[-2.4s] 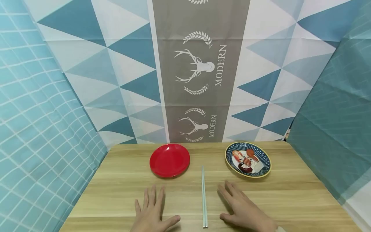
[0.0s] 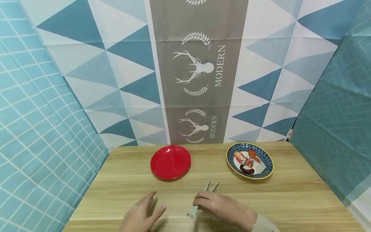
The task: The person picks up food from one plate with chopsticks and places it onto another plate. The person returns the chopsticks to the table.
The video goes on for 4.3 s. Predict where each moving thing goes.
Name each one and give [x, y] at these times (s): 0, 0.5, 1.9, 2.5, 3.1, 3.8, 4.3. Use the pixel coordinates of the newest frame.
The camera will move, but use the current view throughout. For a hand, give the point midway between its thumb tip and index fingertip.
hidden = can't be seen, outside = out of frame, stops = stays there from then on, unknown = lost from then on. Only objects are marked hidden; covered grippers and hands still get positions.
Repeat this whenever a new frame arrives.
pair of pale blue chopsticks: [204, 195] [205, 189] [211, 194] stops
left hand: [157, 201] [157, 201] [154, 202] [149, 180] [146, 171] [151, 174] [152, 174]
right hand: [193, 211] [203, 187] [202, 192] [205, 193] [204, 195] stops

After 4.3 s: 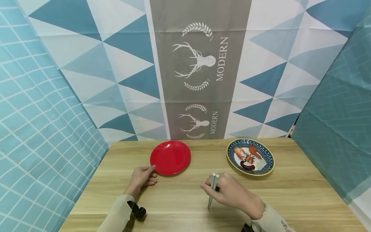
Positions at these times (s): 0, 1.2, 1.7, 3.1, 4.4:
pair of pale blue chopsticks: [212, 191] [215, 192] [229, 177] [265, 162] [276, 164]
right hand: [202, 193] [211, 189] [224, 174] [263, 161] [275, 161]

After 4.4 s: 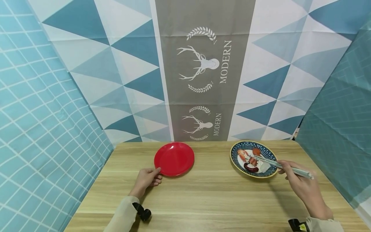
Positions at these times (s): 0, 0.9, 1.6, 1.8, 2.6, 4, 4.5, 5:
right hand: [279, 163] [279, 162] [280, 163] [283, 164] [283, 166] [289, 159] [286, 157] [279, 157]

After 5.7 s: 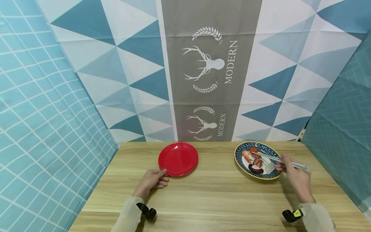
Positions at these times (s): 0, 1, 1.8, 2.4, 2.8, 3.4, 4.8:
pair of pale blue chopsticks: [279, 160] [281, 155] [271, 146] [279, 140] [279, 143] [274, 145] [276, 149]
right hand: [281, 156] [284, 151] [269, 141] [276, 135] [280, 137] [275, 140] [277, 144]

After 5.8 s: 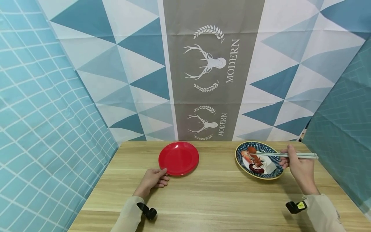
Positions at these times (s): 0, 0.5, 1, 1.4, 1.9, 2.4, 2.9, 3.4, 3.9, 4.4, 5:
orange-brown chicken wing: [253, 152] [255, 153] [255, 153] [254, 153] [254, 153] [254, 157] [254, 161] [251, 162] [250, 161] [248, 162] [247, 161]

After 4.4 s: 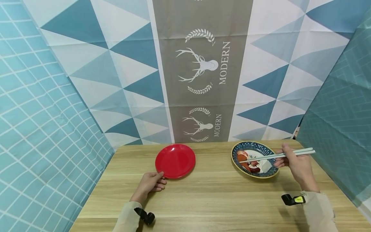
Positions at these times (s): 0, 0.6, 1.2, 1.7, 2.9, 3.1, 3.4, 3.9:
pair of pale blue chopsticks: [277, 156] [275, 156] [271, 156] [272, 157] [268, 157] stops
orange-brown chicken wing: [243, 161] [242, 161] [239, 163] [239, 163] [236, 163] stops
right hand: [278, 150] [276, 150] [273, 151] [274, 152] [271, 152] stops

